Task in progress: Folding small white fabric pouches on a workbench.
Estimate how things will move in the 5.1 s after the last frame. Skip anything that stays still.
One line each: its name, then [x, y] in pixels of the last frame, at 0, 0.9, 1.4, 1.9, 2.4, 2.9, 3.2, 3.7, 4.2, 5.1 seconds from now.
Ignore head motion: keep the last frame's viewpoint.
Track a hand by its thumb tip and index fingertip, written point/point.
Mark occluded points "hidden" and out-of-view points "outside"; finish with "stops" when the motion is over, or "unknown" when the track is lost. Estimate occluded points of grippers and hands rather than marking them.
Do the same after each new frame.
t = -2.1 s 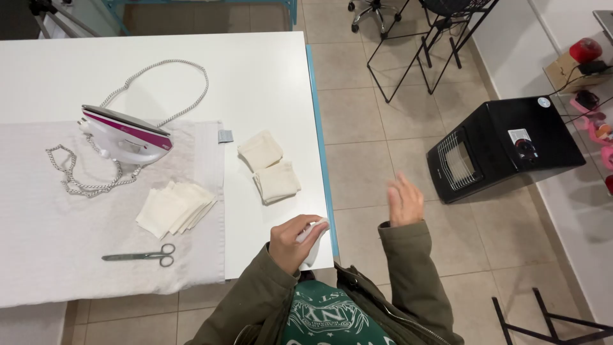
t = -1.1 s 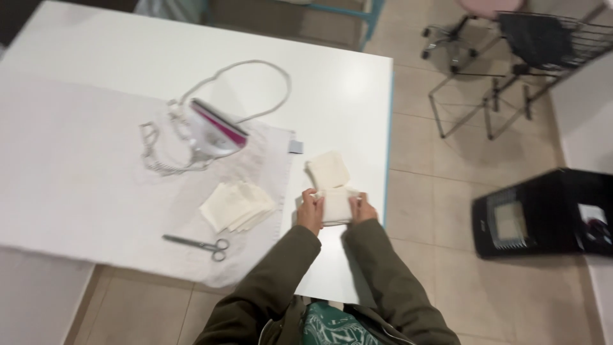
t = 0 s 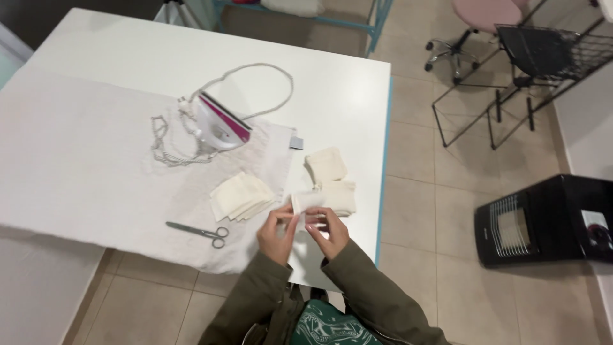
small white fabric pouch: [307, 204] [363, 252] [370, 243] [364, 235] [365, 235] [362, 249] [367, 248] [357, 248] [382, 256] [365, 256]
left hand: [297, 217]/[290, 216] [337, 239]/[349, 240] [336, 239]/[347, 227] [339, 244]/[345, 224] [335, 249]/[352, 231] [346, 251]/[344, 233] [338, 226]/[340, 215] [343, 225]/[333, 219] [358, 262]/[365, 252] [337, 243]/[354, 263]
right hand: [310, 225]/[311, 216] [370, 235]/[365, 228] unknown

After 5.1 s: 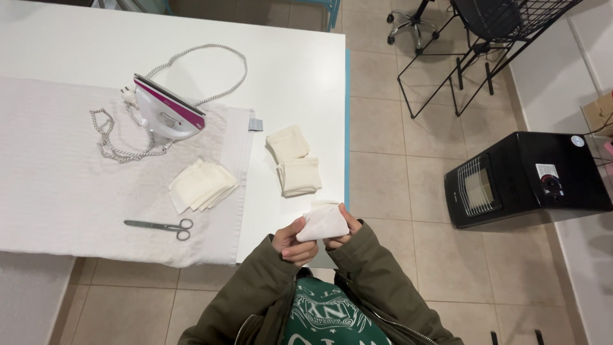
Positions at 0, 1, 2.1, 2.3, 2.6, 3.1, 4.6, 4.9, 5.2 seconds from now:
small white fabric pouch: [323, 222] [325, 210] [327, 220] [329, 219] [328, 220] [330, 224] [280, 212] [298, 178] [302, 172]
left hand: [301, 216]/[317, 233] [316, 221]/[314, 199] [306, 205]/[330, 211] [307, 205]/[334, 210] [301, 202]/[327, 206] [308, 205]/[334, 211] [271, 202]/[269, 199] [260, 205]/[256, 192] [217, 200]/[210, 183]
right hand: [346, 204]/[337, 225] [340, 222]/[329, 209] [318, 227]/[326, 215] [319, 225]/[321, 214] [371, 204]/[368, 203] [324, 228]/[324, 219] [301, 200]/[301, 198] [319, 171]/[323, 170] [324, 183]/[337, 163]

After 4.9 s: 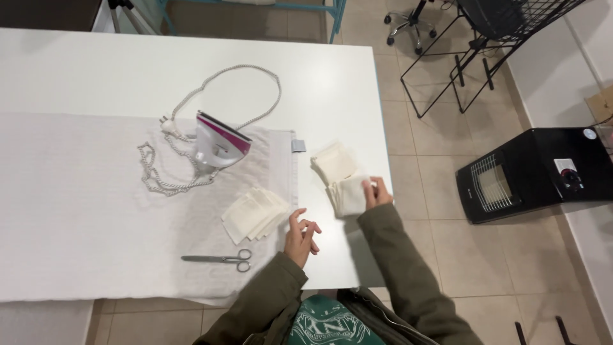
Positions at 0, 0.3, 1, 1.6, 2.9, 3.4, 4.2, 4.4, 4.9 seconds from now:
small white fabric pouch: [248, 215] [248, 215] [253, 208] [301, 204] [350, 219] [346, 221] [363, 224] [356, 223] [350, 223]
left hand: [314, 223]/[306, 210] [267, 220]/[258, 202] [243, 203]/[239, 199] [288, 221]/[281, 202] [342, 214]/[350, 194] [359, 216]/[349, 194] [355, 232]/[359, 224] [344, 225]/[347, 220] [328, 209]/[343, 215]
right hand: [366, 184]/[368, 182] [365, 193]/[379, 173] [336, 203]/[348, 176] [302, 217]/[304, 210] [353, 229]/[348, 224] [339, 238]/[345, 222] [358, 213]/[367, 205] [353, 218]/[351, 208] [362, 216]/[350, 221]

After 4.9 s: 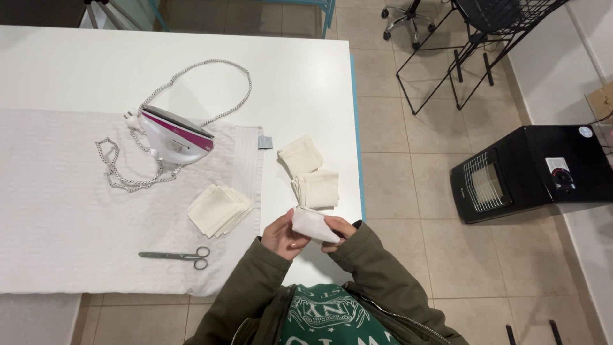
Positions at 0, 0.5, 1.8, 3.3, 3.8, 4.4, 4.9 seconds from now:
small white fabric pouch: [314, 225] [316, 227] [322, 217] [306, 232] [302, 236] [263, 236] [274, 214]
left hand: [291, 211]/[309, 217] [297, 222]/[306, 215] [312, 231]/[310, 218] [292, 213]/[298, 216] [282, 216]/[285, 214] [250, 227]/[249, 225] [269, 204]/[266, 199]
right hand: [330, 218]/[318, 223] [329, 213]/[319, 221] [332, 230]/[319, 221] [326, 230]/[329, 226] [312, 235]/[304, 235] [273, 247]/[278, 217] [388, 232]/[412, 216]

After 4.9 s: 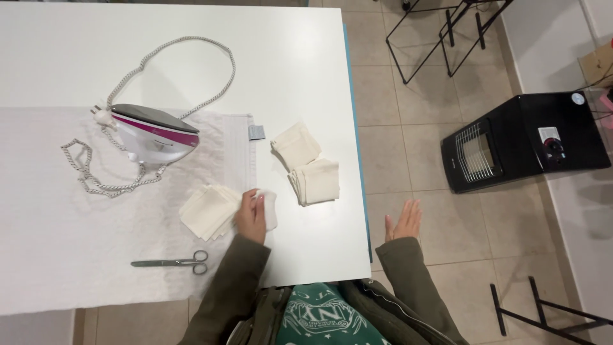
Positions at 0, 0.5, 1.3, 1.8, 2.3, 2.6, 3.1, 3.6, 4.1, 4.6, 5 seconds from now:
small white fabric pouch: [265, 209] [264, 194] stops
small white fabric pouch: [205, 212] [205, 212] [205, 212] [205, 212] [214, 206] [224, 207] [310, 226] [328, 223] [317, 230] [316, 235] [309, 229]
left hand: [259, 198]/[256, 193] [281, 212]/[278, 191] [312, 234]/[307, 234] [224, 204]/[223, 198] [207, 197]/[204, 195] [208, 201]/[208, 197] [282, 203]/[291, 195] [316, 220]/[314, 210] [313, 220]/[303, 207] [311, 215]/[309, 205] [297, 208]/[292, 212]
right hand: [382, 216]/[407, 199] [309, 207]/[308, 178] [314, 205]/[314, 176] [304, 270]/[292, 242] [311, 235]/[310, 202] [270, 269]/[258, 235] [363, 219]/[357, 209] [328, 228]/[331, 223] [324, 224]/[325, 216] [314, 241]/[313, 227] [312, 239]/[312, 234]

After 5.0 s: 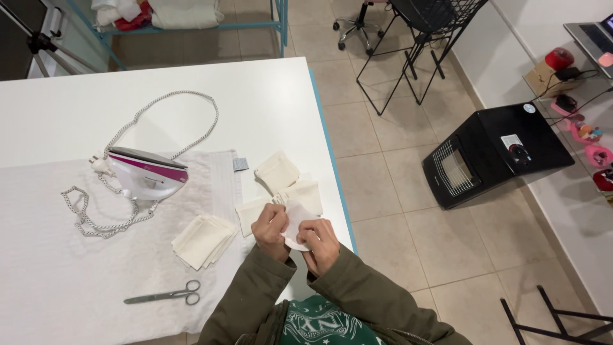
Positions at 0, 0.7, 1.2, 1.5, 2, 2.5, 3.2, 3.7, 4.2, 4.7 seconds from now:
small white fabric pouch: [297, 227] [324, 231] [316, 240] [300, 243] [313, 251] [316, 268] [315, 259] [307, 233] [294, 231] [262, 213]
left hand: [288, 218]/[283, 221] [298, 239]/[305, 224] [295, 248]/[310, 243] [272, 230]/[294, 234] [280, 257]/[311, 249] [297, 255]/[319, 250] [295, 244]/[294, 255] [297, 235]/[286, 228] [274, 220]/[278, 221] [250, 206]/[243, 204]
right hand: [304, 245]/[302, 238] [320, 229]/[327, 218] [314, 230]/[313, 223] [315, 243]/[313, 257] [330, 236]/[299, 249] [330, 242]/[306, 261] [335, 238]/[332, 249] [326, 226]/[326, 216] [309, 229]/[313, 212] [313, 231]/[320, 212]

